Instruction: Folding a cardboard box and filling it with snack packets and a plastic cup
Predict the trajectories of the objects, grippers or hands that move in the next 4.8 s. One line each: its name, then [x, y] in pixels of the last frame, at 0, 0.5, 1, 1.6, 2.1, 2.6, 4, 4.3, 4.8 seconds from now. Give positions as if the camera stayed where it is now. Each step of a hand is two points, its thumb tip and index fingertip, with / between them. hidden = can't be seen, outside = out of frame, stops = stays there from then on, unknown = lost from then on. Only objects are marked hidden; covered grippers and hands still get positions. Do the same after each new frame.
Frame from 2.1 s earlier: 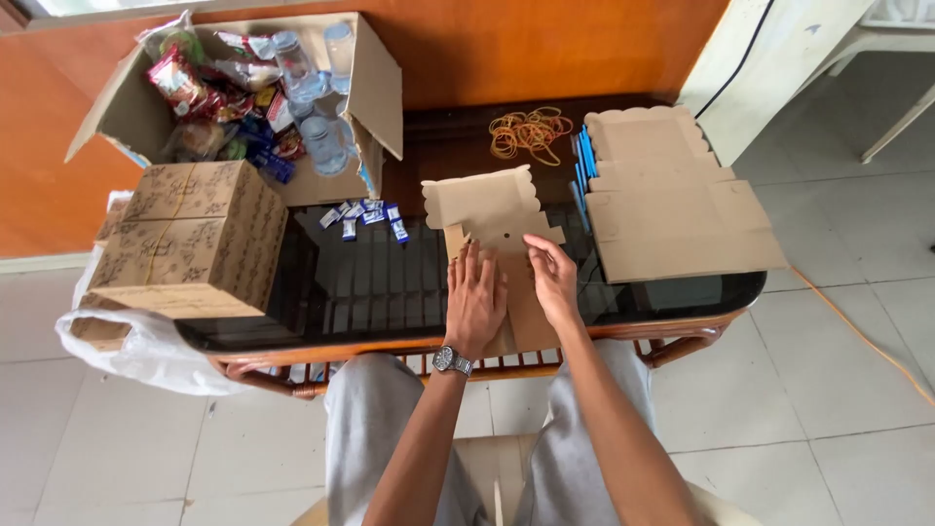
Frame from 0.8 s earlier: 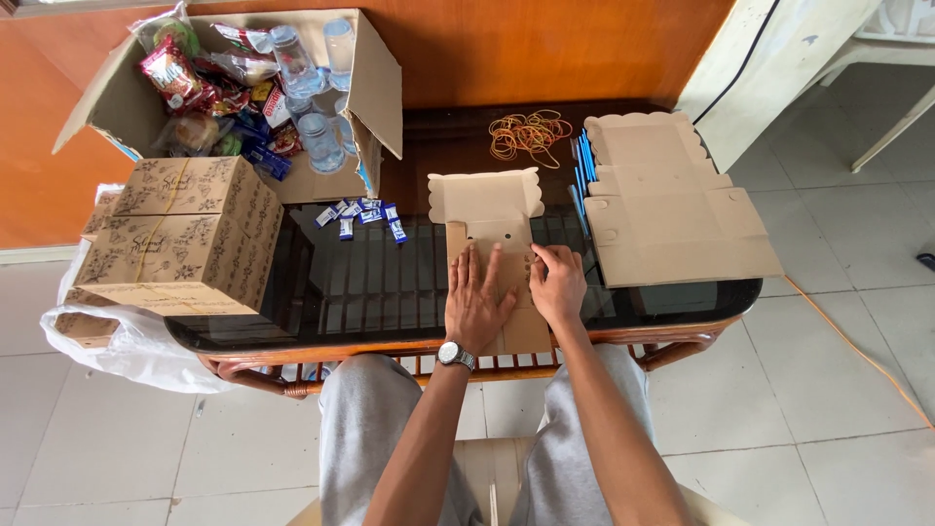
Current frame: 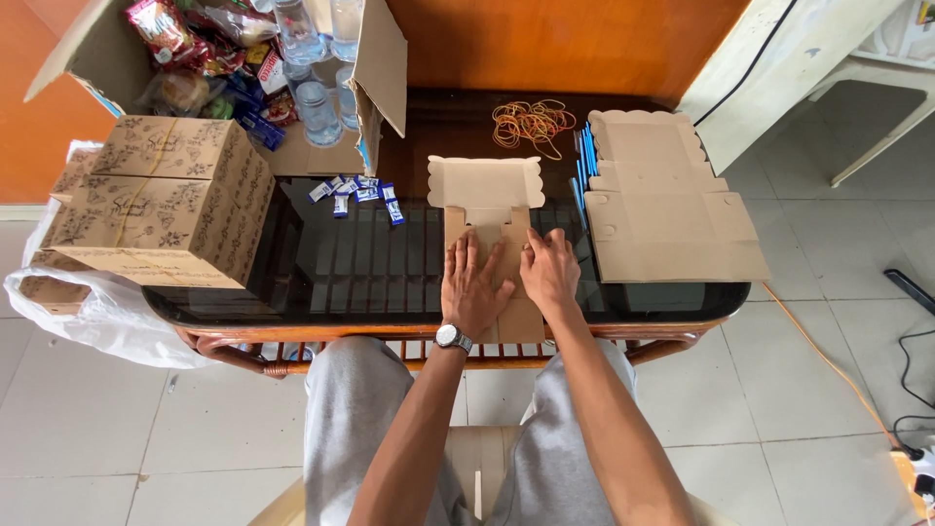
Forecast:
brown cardboard box blank with scalloped lid: [489, 251] [493, 255] [491, 254] [488, 256] [486, 255] [493, 285] [493, 304] stops
left hand: [510, 280]/[502, 241] [512, 282]/[504, 244] [513, 281]/[502, 246] [509, 282]/[501, 245] [509, 282]/[500, 246] [517, 315]/[501, 274] [439, 277]/[439, 252] [445, 280]/[451, 256] [447, 280]/[449, 262]
right hand: [529, 251]/[529, 234] [534, 237]/[531, 212] [539, 254]/[531, 238] [543, 301]/[534, 279] [544, 338]/[539, 321] [495, 256]/[503, 232] [468, 276]/[474, 247] [466, 277]/[465, 240] [464, 273]/[462, 251]

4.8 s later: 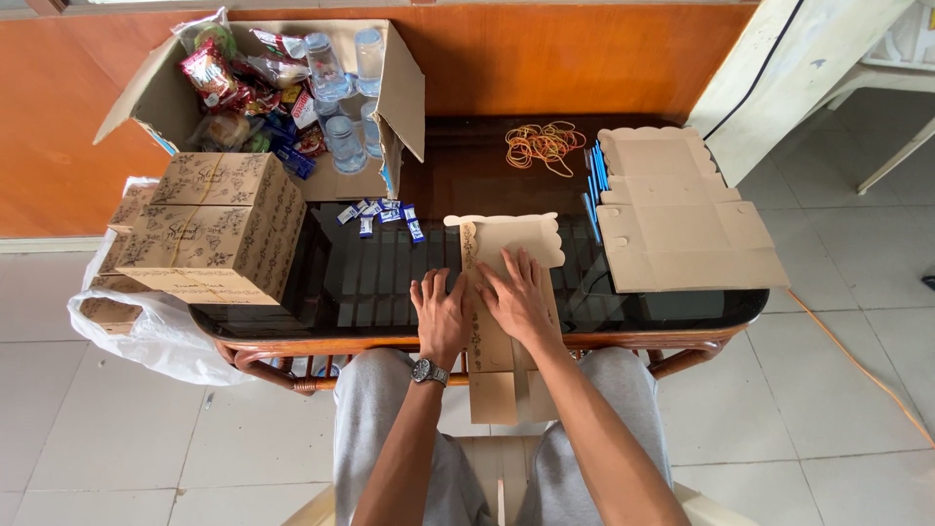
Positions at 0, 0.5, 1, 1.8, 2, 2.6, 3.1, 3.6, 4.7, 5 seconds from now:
brown cardboard box blank with scalloped lid: [508, 314] [510, 312] [512, 313] [511, 309] [510, 311] [510, 286] [509, 278] [510, 284] stops
left hand: [463, 293]/[465, 276] [454, 271]/[461, 252] [457, 250]/[462, 232] [454, 304]/[466, 283] [459, 319]/[467, 294] [458, 314]/[467, 292] [459, 349]/[469, 321] [492, 295]/[492, 269] [528, 292]/[521, 246] [525, 292]/[525, 265]
right hand: [479, 286]/[477, 265] [479, 284]/[477, 264] [478, 285]/[476, 265] [476, 286]/[480, 266] [477, 285]/[479, 266] [475, 263]/[479, 244] [476, 255]/[479, 238] [484, 262]/[482, 242] [555, 251]/[562, 240] [552, 258]/[559, 244]

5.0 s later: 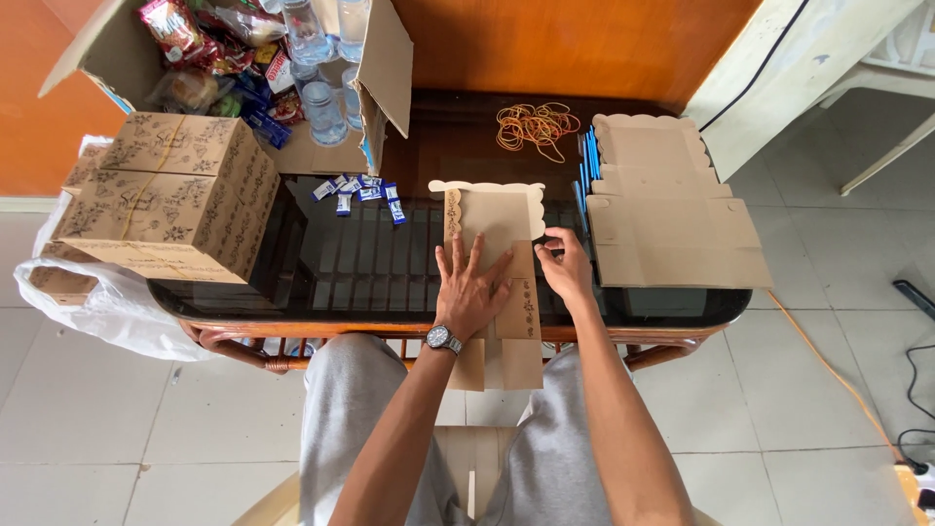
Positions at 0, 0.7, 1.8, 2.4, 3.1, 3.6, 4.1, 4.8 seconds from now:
brown cardboard box blank with scalloped lid: [491, 281] [490, 279] [490, 278] [488, 280] [489, 281] [489, 303] [492, 319] [481, 314]
left hand: [508, 283]/[511, 255] [508, 283]/[510, 253] [506, 281]/[510, 252] [507, 282]/[510, 254] [507, 283]/[509, 255] [509, 306]/[509, 277] [458, 268]/[461, 264] [454, 231]/[452, 230]
right hand: [538, 249]/[547, 234] [530, 252]/[528, 230] [533, 224]/[528, 197] [537, 254]/[524, 235] [543, 303]/[532, 283] [544, 268]/[549, 269] [528, 239]/[529, 233] [528, 234]/[530, 234]

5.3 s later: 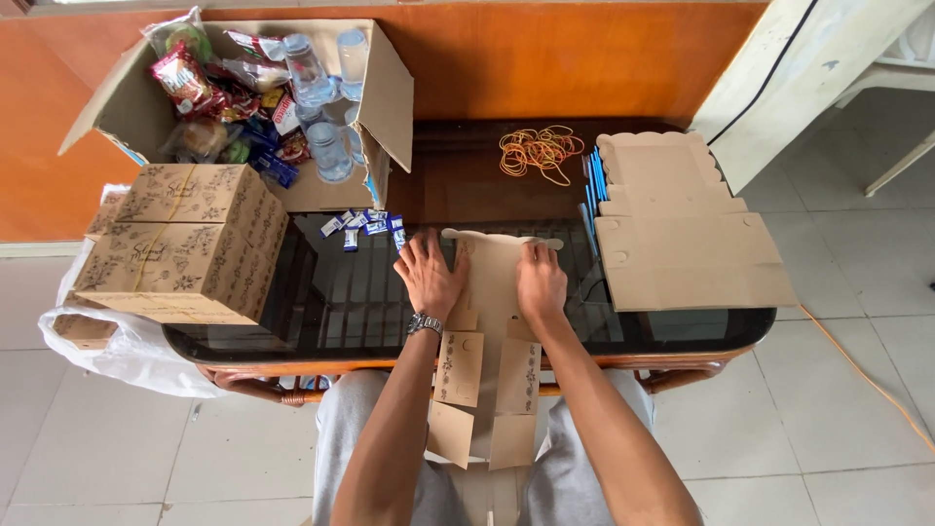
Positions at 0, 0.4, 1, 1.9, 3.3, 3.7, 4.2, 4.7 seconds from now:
left hand: [463, 260]/[433, 234] [460, 258]/[457, 236] [461, 258]/[460, 234] [462, 268]/[457, 253] [505, 284]/[476, 244] stops
right hand: [524, 260]/[530, 246] [516, 268]/[506, 237] [517, 263]/[505, 238] [516, 262]/[505, 238] [521, 255]/[567, 235] [516, 260]/[549, 241] [540, 256]/[535, 244] [537, 255]/[537, 245]

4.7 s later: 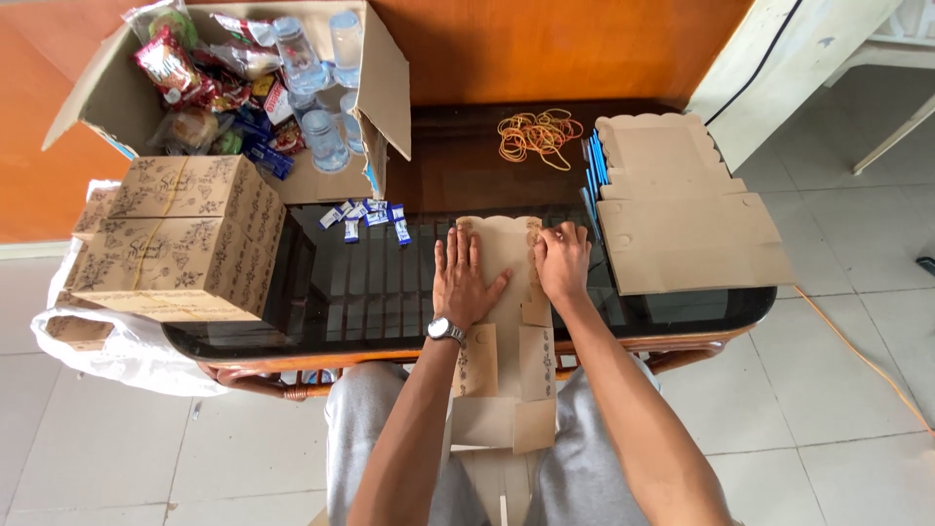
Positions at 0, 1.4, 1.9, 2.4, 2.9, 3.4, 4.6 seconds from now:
brown cardboard box blank with scalloped lid: [503, 329] [497, 326] [493, 326] [503, 296] stops
left hand: [510, 273]/[476, 235] [464, 229]/[456, 221] [455, 235]/[461, 219] [455, 203]/[462, 199] [453, 215]/[463, 206] [467, 227]/[474, 208] [463, 225]/[459, 203]
right hand: [541, 242]/[540, 232] [543, 235]/[536, 230] [538, 227]/[537, 217] [533, 196]/[536, 191] [533, 210]/[524, 202] [520, 226]/[484, 201] [543, 211]/[525, 198]

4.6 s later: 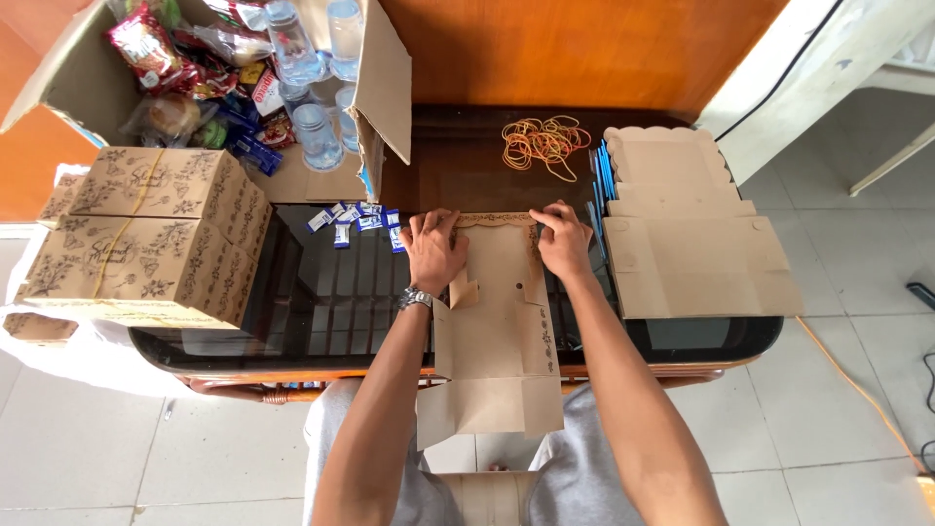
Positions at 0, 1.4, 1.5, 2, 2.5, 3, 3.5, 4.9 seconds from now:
left hand: [461, 239]/[458, 215] [471, 400]/[476, 387] [481, 405]/[477, 379] [500, 419]/[487, 381] [485, 412]/[486, 383] [487, 408]/[486, 381] [485, 402]/[493, 381] [460, 379]/[464, 369]
right hand: [546, 228]/[528, 213] [533, 377]/[538, 359] [530, 378]/[540, 355] [527, 377]/[535, 364] [525, 384]/[507, 366] [578, 355]/[574, 332] [546, 381]/[544, 375] [561, 373]/[563, 385]

